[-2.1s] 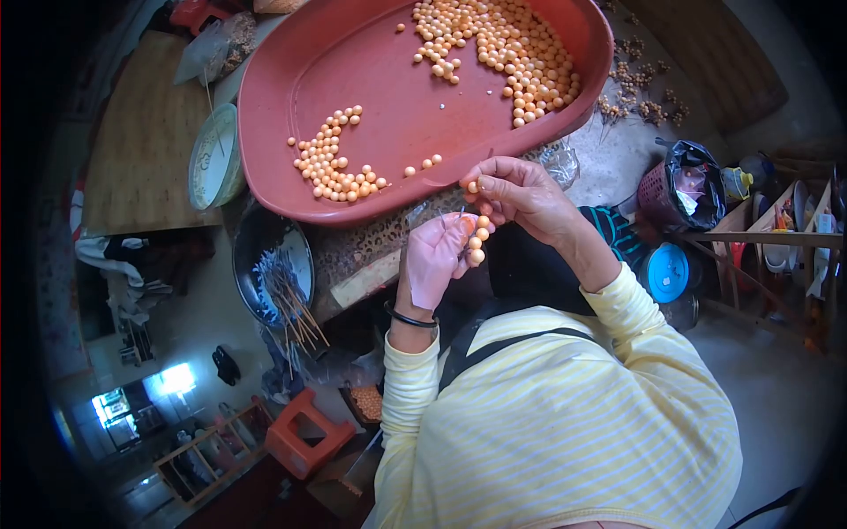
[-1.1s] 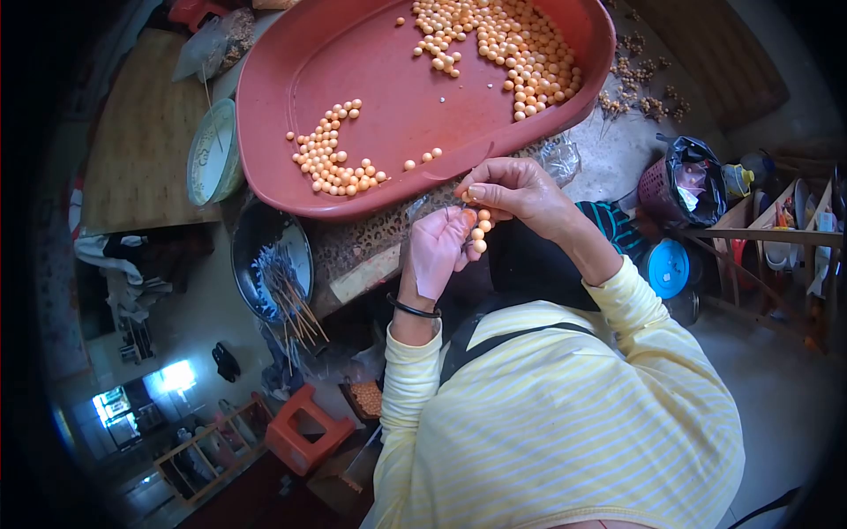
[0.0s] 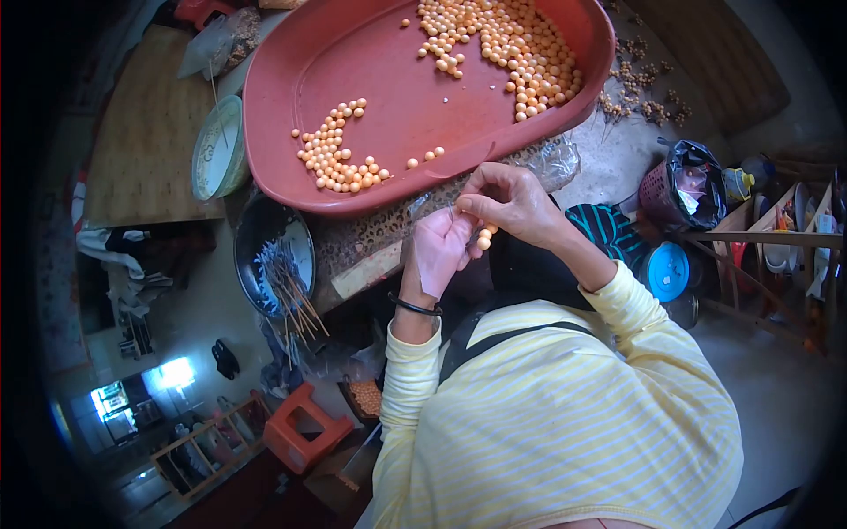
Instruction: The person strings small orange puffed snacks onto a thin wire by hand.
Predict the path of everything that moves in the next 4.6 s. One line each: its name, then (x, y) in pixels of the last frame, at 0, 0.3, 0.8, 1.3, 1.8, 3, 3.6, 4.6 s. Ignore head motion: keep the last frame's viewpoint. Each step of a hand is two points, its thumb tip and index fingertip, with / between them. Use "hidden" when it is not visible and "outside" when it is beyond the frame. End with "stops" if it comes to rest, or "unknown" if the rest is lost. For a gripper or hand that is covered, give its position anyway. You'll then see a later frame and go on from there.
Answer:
thin wire strung with orange balls: (483, 234) (474, 237) (450, 218) (460, 218) (460, 221) (474, 223) (478, 224) (479, 226)
small orange puffed ball: (439, 151) (439, 151) (439, 151) (446, 153) hidden (472, 175) (478, 177) (483, 172)
left hand: (467, 217)/(478, 227) (459, 208)/(466, 206) (435, 205)/(452, 203) (446, 205)/(461, 205) (448, 207)/(467, 207) (459, 208)/(472, 214) (465, 206)/(478, 216) (465, 211)/(478, 221)
right hand: (464, 206)/(467, 205) (469, 199)/(470, 201) (472, 201)/(472, 204) (460, 154)/(463, 151) (463, 149)/(463, 143) (485, 174)/(469, 169) (488, 171)/(469, 175) (494, 167)/(475, 165)

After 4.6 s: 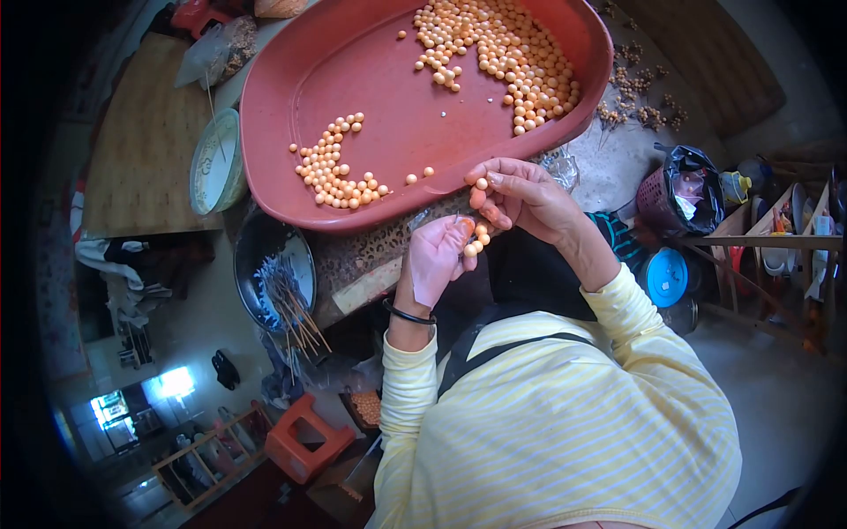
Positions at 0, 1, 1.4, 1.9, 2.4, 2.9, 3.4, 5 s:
small orange puffed ball: (482, 184) (476, 196) (471, 200) (470, 201) (469, 196) (474, 192) stops
right hand: (493, 179)/(474, 177) (482, 198)/(470, 186) (477, 202)/(463, 194) (478, 200)/(461, 196) (477, 192)/(464, 193) (483, 185)/(467, 190) (482, 187)/(465, 183) (487, 184)/(471, 187)

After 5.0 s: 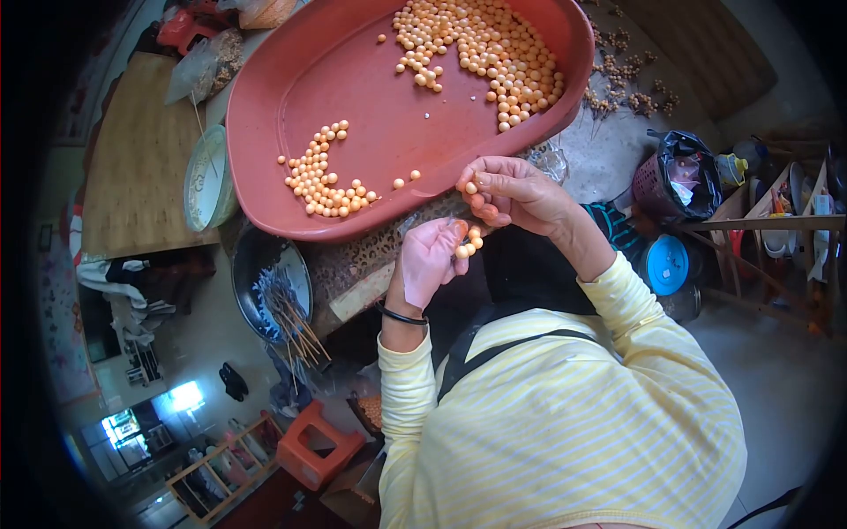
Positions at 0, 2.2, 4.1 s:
right hand: (481, 183)/(466, 186) (482, 192)/(466, 187) (477, 212)/(462, 182)

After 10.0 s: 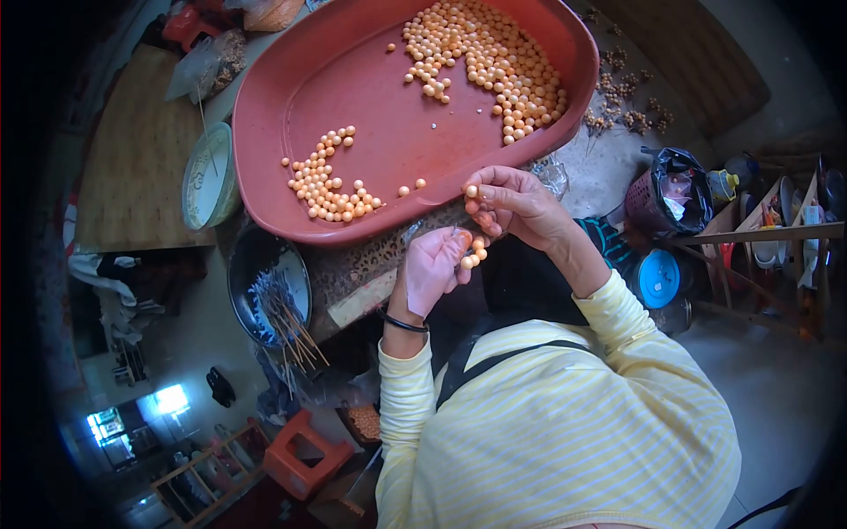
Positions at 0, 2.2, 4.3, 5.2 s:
small orange puffed ball: (471, 190) (463, 219) stops
right hand: (483, 192)/(469, 188) (473, 220)/(466, 214) stops

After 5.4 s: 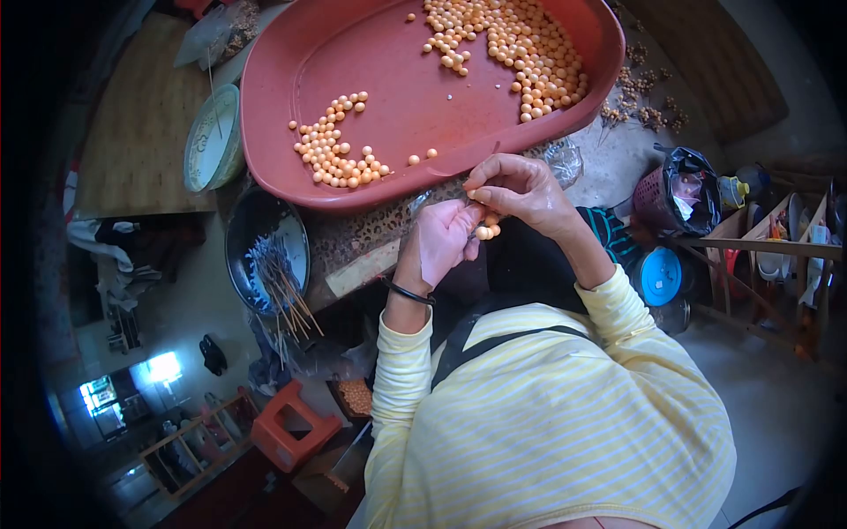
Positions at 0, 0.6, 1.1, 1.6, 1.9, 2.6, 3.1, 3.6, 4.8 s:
thin wire strung with orange balls: (487, 227) (490, 228) (486, 230) (471, 234) (469, 227) (481, 220) (480, 218) hidden (481, 230)
small orange puffed ball: (471, 193) (476, 199) (472, 195) (476, 211) (470, 192) (474, 179) (471, 180) (468, 181) (469, 196)
left hand: (474, 206)/(485, 225) (476, 206)/(488, 225) (473, 210)/(486, 218) (461, 209)/(475, 209) (458, 208)/(472, 210) (471, 197)/(496, 215) (468, 195)/(492, 214) unknown
right hand: (480, 193)/(475, 189) (482, 197)/(479, 194) (479, 195)/(476, 192) (477, 197)/(472, 193) (479, 192)/(472, 187) (484, 174)/(475, 172) (481, 176)/(474, 172) (478, 178)/(472, 174) (476, 194)/(473, 191)

